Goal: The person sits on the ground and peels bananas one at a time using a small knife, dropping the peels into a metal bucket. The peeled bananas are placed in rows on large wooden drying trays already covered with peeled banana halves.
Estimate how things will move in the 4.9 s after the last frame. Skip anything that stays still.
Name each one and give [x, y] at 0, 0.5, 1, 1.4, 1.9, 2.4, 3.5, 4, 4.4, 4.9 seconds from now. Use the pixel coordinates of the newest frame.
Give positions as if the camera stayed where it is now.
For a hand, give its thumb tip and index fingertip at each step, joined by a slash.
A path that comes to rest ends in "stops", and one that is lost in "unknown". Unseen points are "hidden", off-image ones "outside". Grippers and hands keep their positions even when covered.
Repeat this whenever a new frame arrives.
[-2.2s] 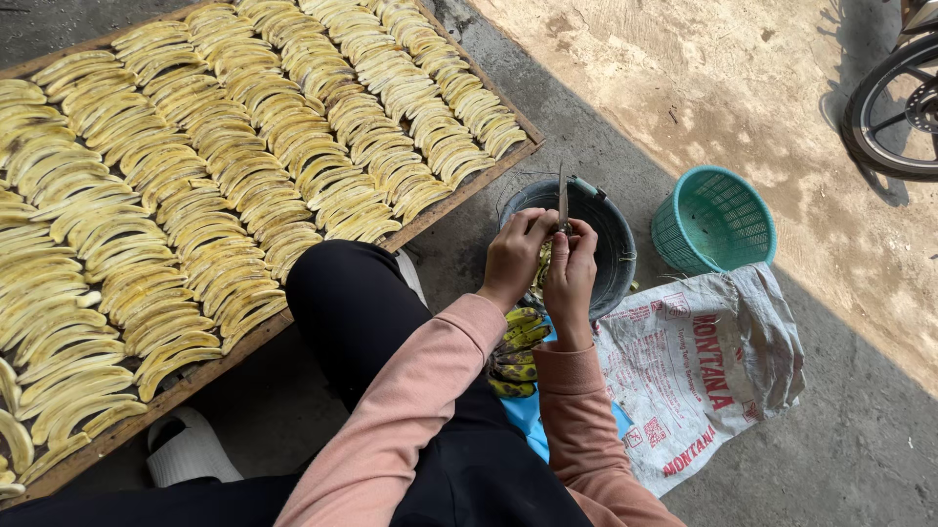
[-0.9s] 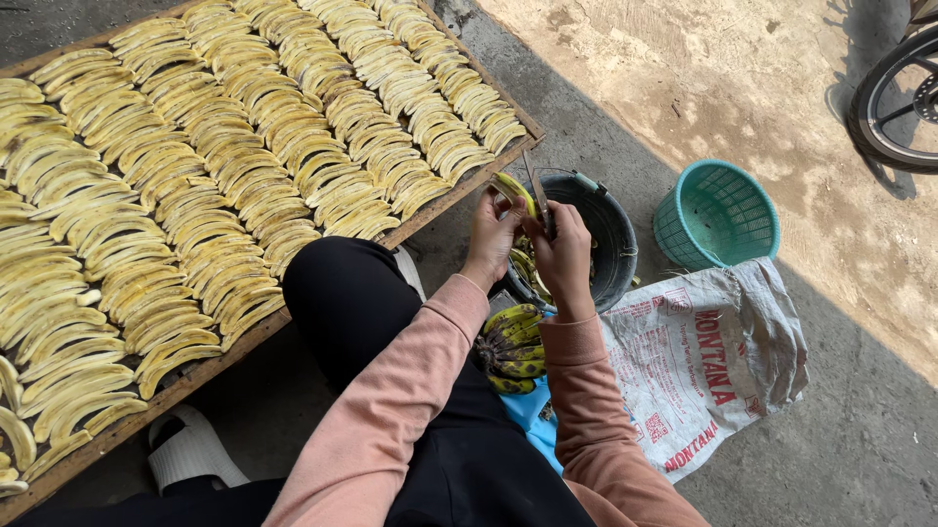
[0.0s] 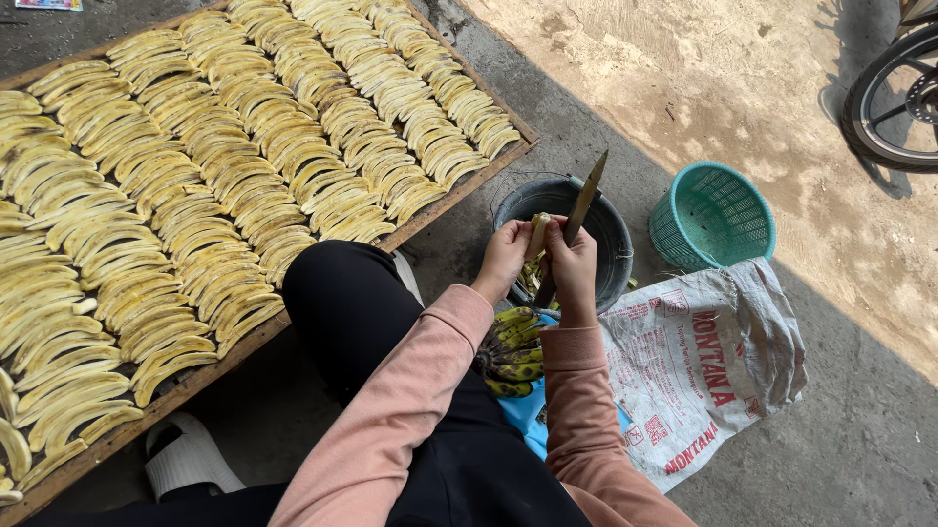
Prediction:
small knife with dark handle: [575, 220] [602, 228] [517, 254] [476, 253] [487, 250] [331, 173] [206, 182] [193, 204] [198, 213] [197, 214]
small banana: [538, 237] [544, 236] [475, 222] [460, 222] [476, 228] [318, 227] outside outside outside outside
left hand: [529, 223]/[540, 232] [544, 249]/[547, 221] [453, 194]/[477, 188] [435, 200]/[455, 195] [462, 200]/[481, 194] [330, 164]/[350, 140] outside outside outside outside
right hand: [553, 222]/[544, 222] [582, 224]/[575, 226] [527, 266]/[527, 234] [489, 271]/[485, 237] [492, 256]/[489, 225] [371, 208]/[347, 169] [230, 195]/[203, 162] [218, 214]/[186, 182] [223, 222]/[192, 189] [222, 223]/[186, 189]

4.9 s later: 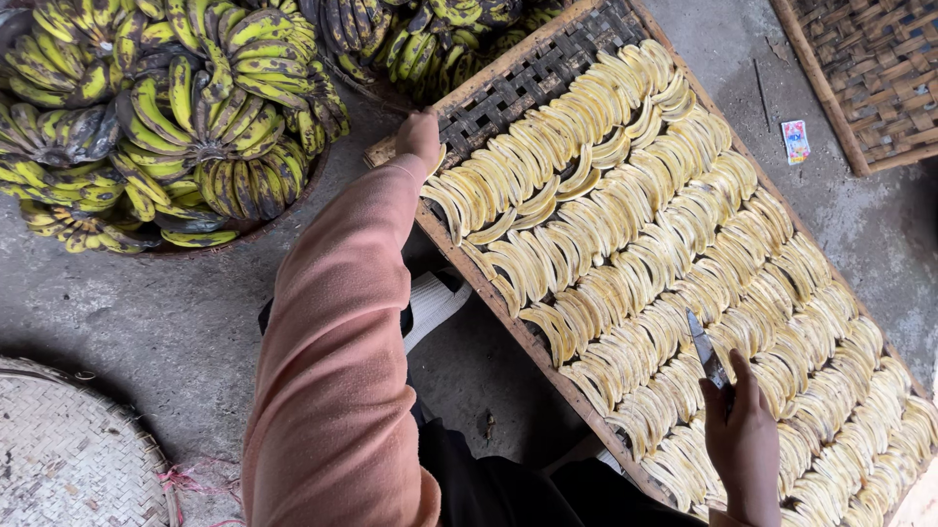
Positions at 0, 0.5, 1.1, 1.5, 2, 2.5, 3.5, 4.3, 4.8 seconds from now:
small knife with dark handle: [708, 359] [739, 388] outside outside outside outside outside outside outside
left hand: [430, 100]/[435, 126] [446, 138]/[425, 130] outside outside outside outside outside outside outside
right hand: [704, 382]/[735, 353] [730, 411]/[766, 385] outside outside outside outside outside outside outside

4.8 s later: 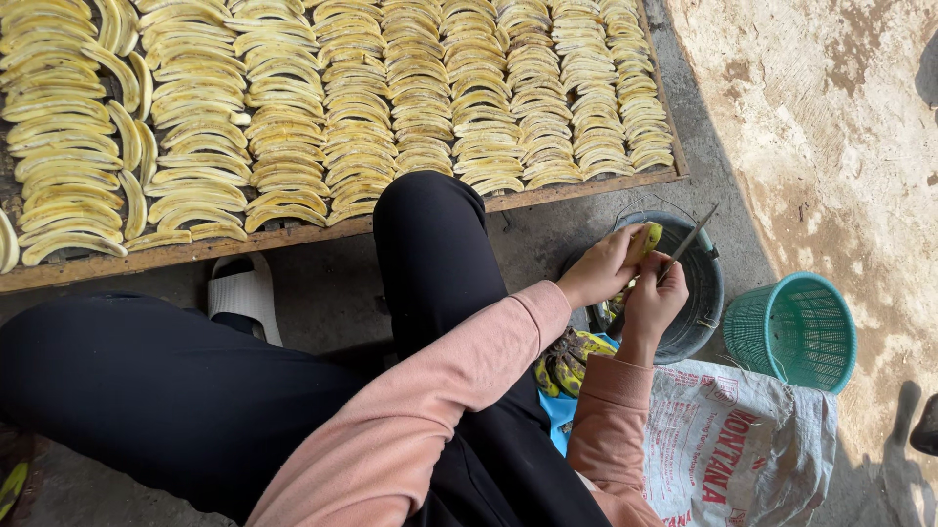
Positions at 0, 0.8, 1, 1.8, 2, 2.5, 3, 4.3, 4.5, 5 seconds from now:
small knife with dark handle: [679, 252] [686, 264] [682, 268] [597, 166] [352, 173] [179, 171] [260, 156] [283, 137] stops
small banana: [642, 244] [657, 245] [641, 254] [435, 104] [274, 74] [144, 114] [242, 145] [1, 225] [22, 217] outside
left hand: [640, 266]/[640, 226] [647, 259]/[651, 238] [631, 238]/[636, 254] [393, 36]/[426, 32] [176, 16]/outside [19, 65]/[66, 44] [185, 88]/[196, 80] outside [16, 207]/[19, 198] outside
right hand: [658, 252]/[648, 257] [666, 252]/[663, 251] [665, 253]/[658, 252] [612, 187]/[611, 142] [355, 177]/[324, 110] [218, 191]/[173, 135] [264, 170]/[235, 119] [300, 157]/[283, 115] [295, 160]/[281, 116] [295, 163]/[284, 125]

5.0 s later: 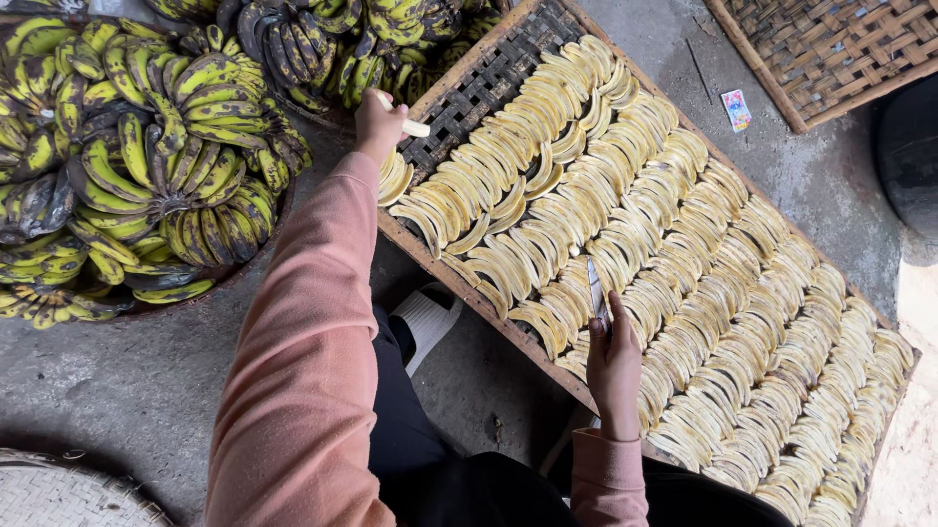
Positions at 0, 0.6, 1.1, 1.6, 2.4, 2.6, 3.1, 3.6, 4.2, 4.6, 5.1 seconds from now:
small knife with dark handle: [599, 300] [602, 304] [608, 307] [833, 484] outside outside outside outside outside outside outside
small banana: [402, 119] [437, 167] hidden hidden hidden hidden hidden hidden hidden hidden hidden
left hand: [408, 101]/[392, 94] [452, 134]/[442, 132] [444, 144]/[437, 139] [448, 145]/[445, 139] outside outside outside outside outside outside outside
right hand: [595, 319]/[614, 292] [597, 324]/[617, 298] [605, 325]/[624, 301] [801, 515]/[843, 493] outside outside outside outside outside outside outside

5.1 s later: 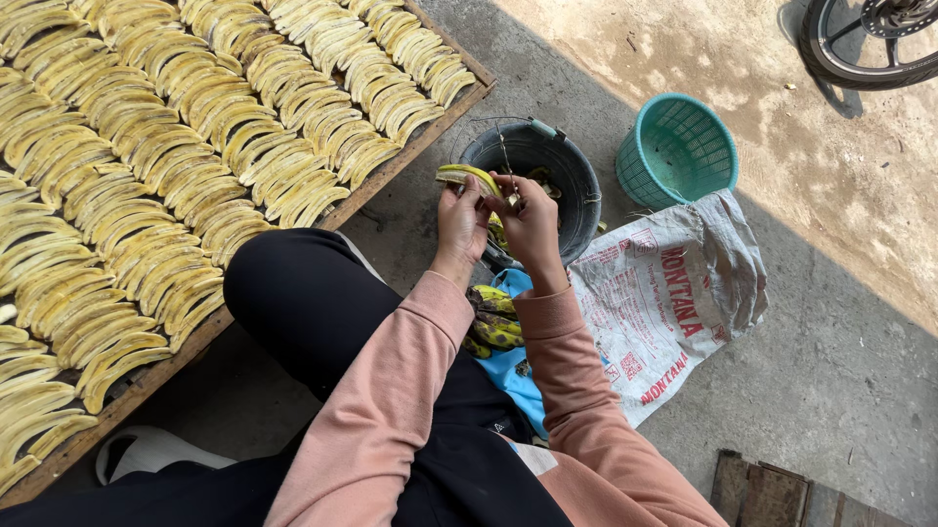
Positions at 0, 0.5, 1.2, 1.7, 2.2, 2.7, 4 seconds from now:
small knife with dark handle: [510, 179] [588, 142] [539, 176] [524, 213] [454, 223] [468, 229] [111, 141]
small banana: [469, 179] [500, 184] [509, 201] [457, 197] [438, 194] [454, 199] outside
left hand: [471, 173]/[473, 163] [490, 184]/[505, 184] [519, 209]/[528, 185] [434, 166]/[450, 164] [408, 171]/[428, 162] [433, 171]/[447, 166] outside
right hand: [489, 199]/[498, 174] [592, 174]/[595, 159] [524, 180]/[519, 185] [531, 206]/[530, 177] [472, 245]/[459, 213] [471, 231]/[461, 203] [146, 159]/[107, 118]

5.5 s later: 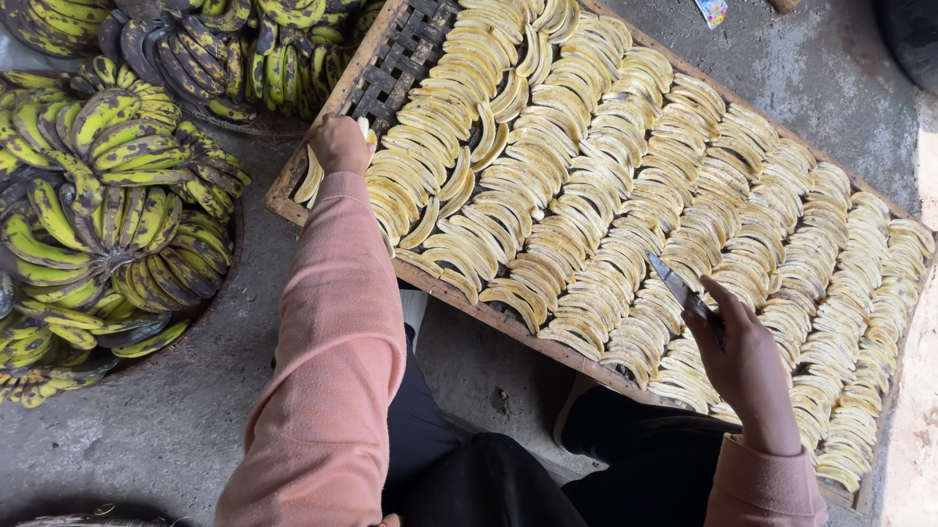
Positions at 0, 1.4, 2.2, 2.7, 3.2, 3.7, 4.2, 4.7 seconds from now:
small knife with dark handle: [684, 296] [681, 296] [681, 302] [725, 315] outside outside outside outside
small banana: [363, 136] [343, 123] [355, 137] [356, 140] hidden hidden hidden hidden
left hand: [362, 137]/[345, 143] [315, 109]/[318, 111] [369, 146]/[329, 90] [354, 130]/[341, 97] unknown
right hand: [686, 316]/[704, 280] [681, 317]/[697, 282] [682, 322]/[697, 288] [726, 337]/[747, 303] outside outside outside outside

